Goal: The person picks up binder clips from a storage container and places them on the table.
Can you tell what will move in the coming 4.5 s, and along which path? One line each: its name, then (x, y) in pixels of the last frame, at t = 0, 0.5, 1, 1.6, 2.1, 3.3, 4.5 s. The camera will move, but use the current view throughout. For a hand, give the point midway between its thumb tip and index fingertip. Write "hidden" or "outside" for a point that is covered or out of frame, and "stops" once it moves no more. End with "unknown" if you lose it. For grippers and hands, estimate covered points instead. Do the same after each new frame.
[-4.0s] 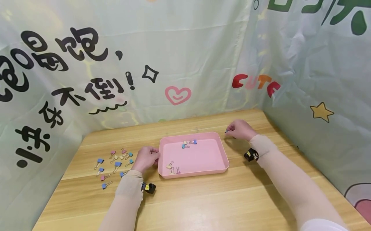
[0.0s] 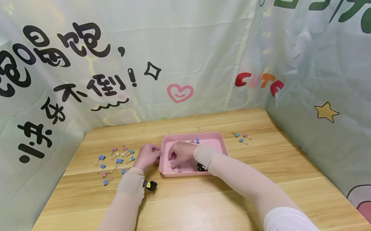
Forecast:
yellow binder clip: (170, 166) (169, 165) (169, 166) (170, 162) (184, 144) (242, 139) (246, 140)
right hand: (173, 165) (172, 167) (172, 168) (173, 164) (188, 144) (248, 139) (253, 141)

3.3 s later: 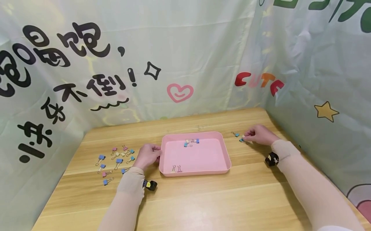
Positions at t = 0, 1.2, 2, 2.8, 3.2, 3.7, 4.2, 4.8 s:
yellow binder clip: (173, 171) (173, 171) (173, 171) (173, 171) (173, 171) (172, 171) (172, 163) (173, 160)
right hand: (248, 139) (252, 141) (216, 131) (179, 159) (175, 169) (175, 173) (175, 164) (178, 162)

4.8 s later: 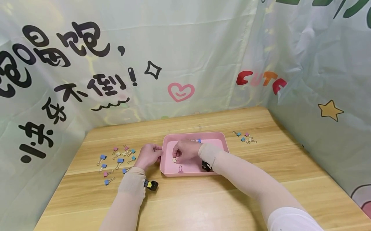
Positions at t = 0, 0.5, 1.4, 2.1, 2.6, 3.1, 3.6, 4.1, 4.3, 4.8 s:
yellow binder clip: (174, 160) (174, 160) (184, 142) (208, 127) (228, 127) (236, 127) stops
right hand: (179, 162) (178, 162) (187, 144) (212, 129) (233, 127) (241, 130) (243, 130) (238, 124) (231, 123) (203, 133)

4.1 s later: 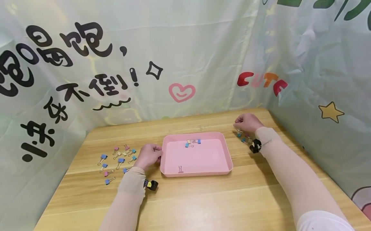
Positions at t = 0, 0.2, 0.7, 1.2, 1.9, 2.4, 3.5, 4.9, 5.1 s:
pink binder clip: (181, 171) (181, 171) (181, 171) (181, 171) (181, 171) (181, 171) (182, 165) (208, 136) (216, 133)
right hand: (238, 125) (232, 124) (204, 133) (186, 156) (184, 172) (183, 173) (183, 166) (211, 138) (219, 135)

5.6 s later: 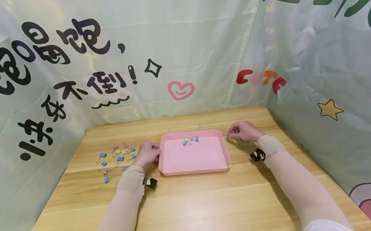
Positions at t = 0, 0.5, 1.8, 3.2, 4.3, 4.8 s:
teal binder clip: (185, 144) (185, 144) (185, 144) (183, 146) (187, 141) (198, 132)
right hand: (233, 136) (235, 140) (204, 131) (186, 148) (190, 144) (202, 134)

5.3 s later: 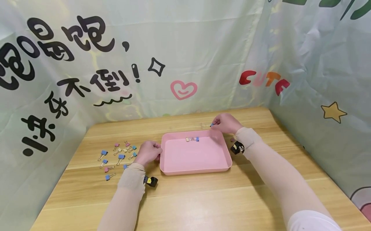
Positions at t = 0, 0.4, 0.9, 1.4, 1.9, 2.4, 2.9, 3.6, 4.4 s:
teal binder clip: (212, 125) (219, 125) (224, 125) (228, 129) (226, 133) stops
right hand: (215, 127) (223, 127) (229, 126) (232, 131) (231, 135) (231, 136) (231, 134) (223, 127) (203, 132)

